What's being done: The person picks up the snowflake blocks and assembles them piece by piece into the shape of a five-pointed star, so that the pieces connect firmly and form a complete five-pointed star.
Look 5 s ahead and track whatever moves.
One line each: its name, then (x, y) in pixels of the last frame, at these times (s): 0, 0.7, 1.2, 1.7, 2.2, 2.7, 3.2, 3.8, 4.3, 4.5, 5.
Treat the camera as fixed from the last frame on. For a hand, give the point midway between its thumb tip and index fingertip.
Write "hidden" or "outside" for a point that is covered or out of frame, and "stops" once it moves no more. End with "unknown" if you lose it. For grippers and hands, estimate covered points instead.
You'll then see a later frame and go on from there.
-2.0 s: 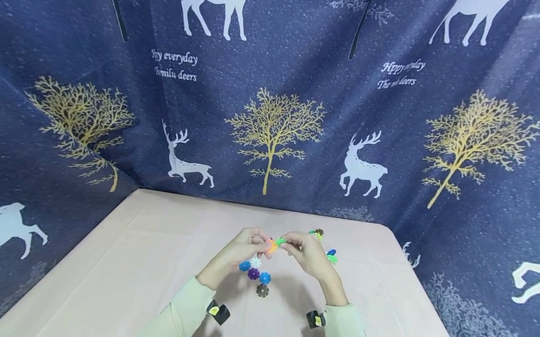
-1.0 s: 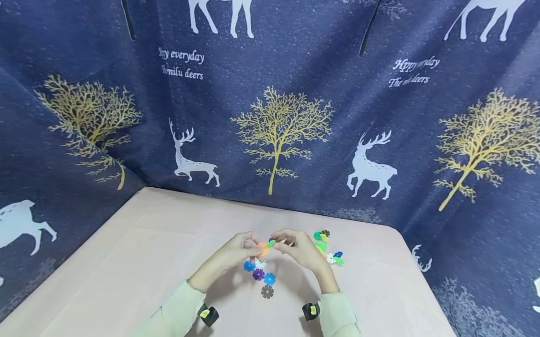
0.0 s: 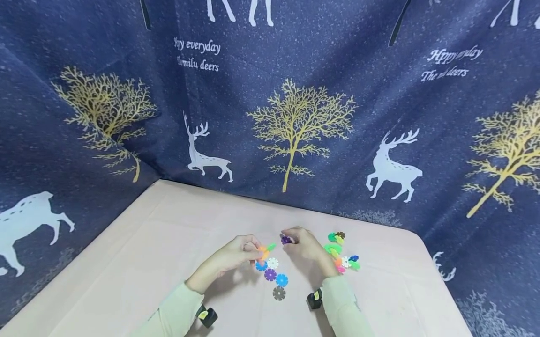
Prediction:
orange snowflake block: (264, 253) (269, 256) (280, 258) (286, 257) (289, 257) (288, 254) (288, 252) (292, 253) (295, 251) (298, 249) (312, 258)
light green snowflake block: (272, 247) (277, 250) (288, 252) (292, 251) (297, 250) (294, 247) (295, 245) (296, 244) (300, 243) (306, 241) (321, 252)
purple snowflake block: (286, 240) (292, 250) (302, 254) (304, 257) (302, 259) (301, 256) (298, 254) (301, 253) (306, 251) (311, 250) (323, 259)
left hand: (261, 255) (266, 257) (277, 259) (283, 259) (286, 259) (284, 255) (285, 255) (288, 256) (291, 257) (289, 258) (277, 258)
right hand: (282, 240) (287, 256) (297, 257) (300, 258) (300, 263) (299, 259) (297, 257) (299, 254) (303, 253) (309, 251) (323, 262)

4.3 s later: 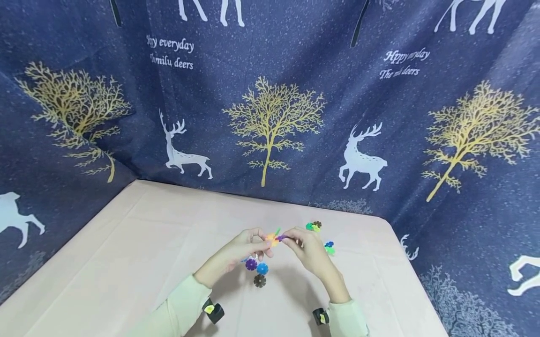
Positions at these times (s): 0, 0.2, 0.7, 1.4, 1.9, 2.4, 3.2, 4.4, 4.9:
orange snowflake block: (273, 240) (276, 237) (290, 246) (278, 261) (246, 263) (239, 267) (255, 269) (256, 274) (259, 276)
light green snowflake block: (278, 231) (283, 230) (297, 240) (284, 255) hidden hidden hidden (260, 261) (259, 264)
purple snowflake block: (282, 238) (287, 236) (299, 246) (286, 259) (254, 262) (249, 263) (264, 266) stops
blue snowflake block: (243, 258) (243, 258) (243, 258) (243, 258) (243, 258) (243, 258) (241, 253) (251, 250) (257, 248)
left hand: (269, 245) (267, 246) (256, 247) (259, 258) (242, 264) (226, 260) (238, 259) (249, 255) (255, 251)
right hand: (281, 241) (285, 239) (300, 249) (288, 263) (254, 264) (250, 268) (264, 269) stops

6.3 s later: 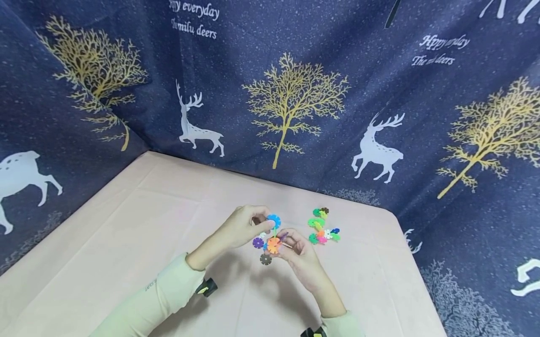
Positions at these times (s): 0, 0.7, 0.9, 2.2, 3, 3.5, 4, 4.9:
orange snowflake block: (273, 245) (273, 245) (274, 246) (278, 239) (268, 242) (258, 243) (250, 244) (251, 242)
light green snowflake block: (274, 233) hidden hidden (282, 229) (270, 232) (262, 233) (256, 238) (260, 241)
purple snowflake block: (284, 237) (282, 236) (283, 237) (287, 235) (277, 237) (268, 240) (260, 244) (259, 248)
blue snowflake block: (274, 222) (271, 223) (273, 224) (283, 220) (273, 222) (268, 226) (264, 231) (270, 238)
left hand: (273, 226) (267, 228) (267, 228) (276, 232) (265, 242) (256, 244) (247, 245) (251, 242)
right hand: (276, 243) (275, 240) (276, 240) (281, 237) (292, 237) (292, 241) (267, 249) (276, 258)

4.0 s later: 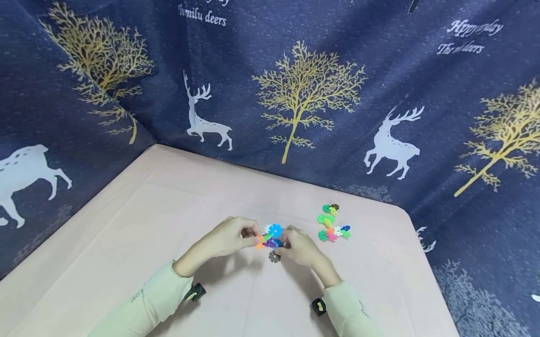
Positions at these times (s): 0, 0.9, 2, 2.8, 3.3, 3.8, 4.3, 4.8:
orange snowflake block: (260, 242) (261, 241) (255, 234) (255, 238) (259, 233) (256, 226) (257, 225) (261, 225)
purple snowflake block: (270, 243) (269, 247) (258, 246) (258, 245) hidden hidden hidden hidden
blue snowflake block: (275, 230) (281, 237) (273, 242) (273, 237) (277, 241) (272, 236) (273, 233) (278, 232)
blue snowflake block: (278, 244) (287, 251) (294, 262) stops
pink, green and orange snowflake cluster: (328, 235) (328, 235) (330, 234) (335, 233) (324, 238) (302, 230) (295, 230) (301, 227)
left hand: (257, 243) (261, 241) (257, 235) (265, 232) (270, 239) (266, 237) (267, 235) (276, 236)
right hand: (277, 246) (286, 256) (328, 235) (327, 237) (317, 232) (301, 233) (294, 233) (294, 230)

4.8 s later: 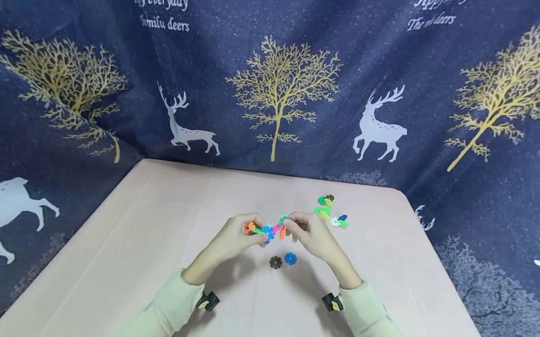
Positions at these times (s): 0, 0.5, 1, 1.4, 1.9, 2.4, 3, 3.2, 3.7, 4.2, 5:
orange snowflake block: (250, 227) (255, 227) (256, 225) (256, 225) (253, 223) (251, 225) (252, 228) (250, 231) (253, 244) (258, 247) (255, 242)
blue snowflake block: (290, 258) (290, 258) (290, 258) (290, 258) (290, 258) (290, 258) (290, 258) (290, 258) (291, 258) (294, 245) (284, 221)
pink, green and orange snowflake cluster: (282, 227) (289, 224) (290, 222) (290, 221) (287, 218) (285, 217) (282, 219) (274, 215) (268, 209) (267, 208) (265, 204)
left hand: (266, 236) (272, 234) (273, 232) (274, 232) (271, 227) (268, 229) (270, 231) (266, 231) (268, 219) (271, 220) (271, 209)
right hand: (283, 228) (289, 226) (290, 223) (289, 223) (288, 220) (286, 219) (289, 221) (286, 236) (288, 262) (289, 250) (283, 226)

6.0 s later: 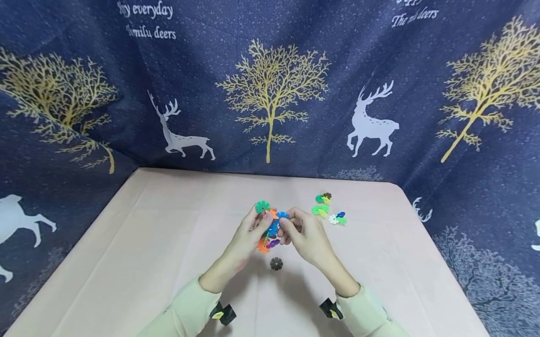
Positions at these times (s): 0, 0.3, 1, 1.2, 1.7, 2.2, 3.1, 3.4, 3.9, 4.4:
orange snowflake block: (263, 246) (261, 246) (258, 250) (258, 255) (267, 262) (270, 266) (266, 269) (266, 268) (266, 266) (268, 263)
light green snowflake block: hidden hidden hidden (262, 249) (268, 252) (271, 256) hidden hidden hidden hidden
purple snowflake block: (273, 244) (270, 243) (270, 245) (269, 250) (276, 253) (279, 257) (276, 262) (276, 262) (276, 260) (277, 257)
blue snowflake block: (273, 229) (272, 229) (267, 237) (267, 240) (269, 243) (272, 247) (269, 249) (269, 249) (269, 248) (270, 245)
blue snowflake block: (283, 216) (282, 216) (276, 221) (275, 225) (275, 227) (278, 230) stops
pink, green and orange snowflake cluster: (265, 210) (265, 210) (259, 219) (258, 224) (258, 229) stops
white, navy and green snowflake cluster: (337, 218) (337, 218) (337, 218) (337, 218) (337, 218) (334, 227) (304, 220) (298, 220) (293, 220) (292, 221)
left hand: (272, 213) (273, 215) (268, 224) (267, 227) (268, 233) (271, 234) stops
right hand: (278, 224) (278, 223) (299, 220) (313, 218) (336, 218) (332, 226) (304, 219) (297, 218) (293, 219) (293, 221)

